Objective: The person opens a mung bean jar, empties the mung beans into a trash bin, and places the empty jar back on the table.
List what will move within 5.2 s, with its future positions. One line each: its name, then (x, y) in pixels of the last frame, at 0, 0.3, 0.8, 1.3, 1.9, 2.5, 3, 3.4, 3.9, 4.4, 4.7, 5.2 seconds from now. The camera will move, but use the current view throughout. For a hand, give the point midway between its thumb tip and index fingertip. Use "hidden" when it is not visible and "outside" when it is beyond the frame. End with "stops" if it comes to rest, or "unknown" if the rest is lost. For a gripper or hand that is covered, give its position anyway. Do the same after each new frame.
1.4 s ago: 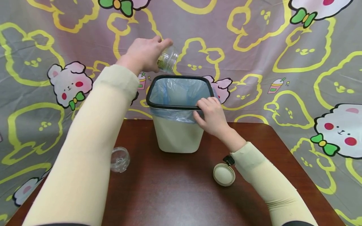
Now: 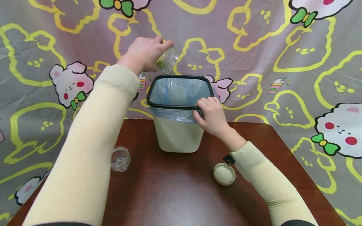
clear plastic jar: (166, 59) (166, 59) (166, 59) (166, 57) (166, 58) (168, 61) (167, 64) (168, 61) (169, 63) (171, 64) stops
left hand: (165, 58) (164, 57) (164, 58) (165, 55) (164, 54) (165, 53) (164, 56) (164, 51) (166, 50) (171, 56) (169, 59) (170, 60)

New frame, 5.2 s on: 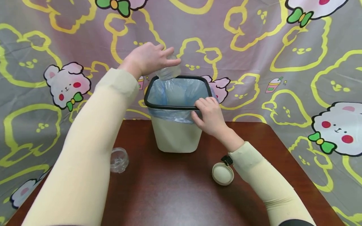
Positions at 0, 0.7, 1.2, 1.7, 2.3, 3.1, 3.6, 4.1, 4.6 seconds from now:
clear plastic jar: (167, 66) (167, 58) (166, 57) (162, 46) (151, 40) (119, 71) (98, 115) (84, 136) (80, 152)
left hand: (167, 59) (165, 61) (164, 58) (160, 47) (154, 42) (123, 70) (104, 116) (85, 137) (83, 153)

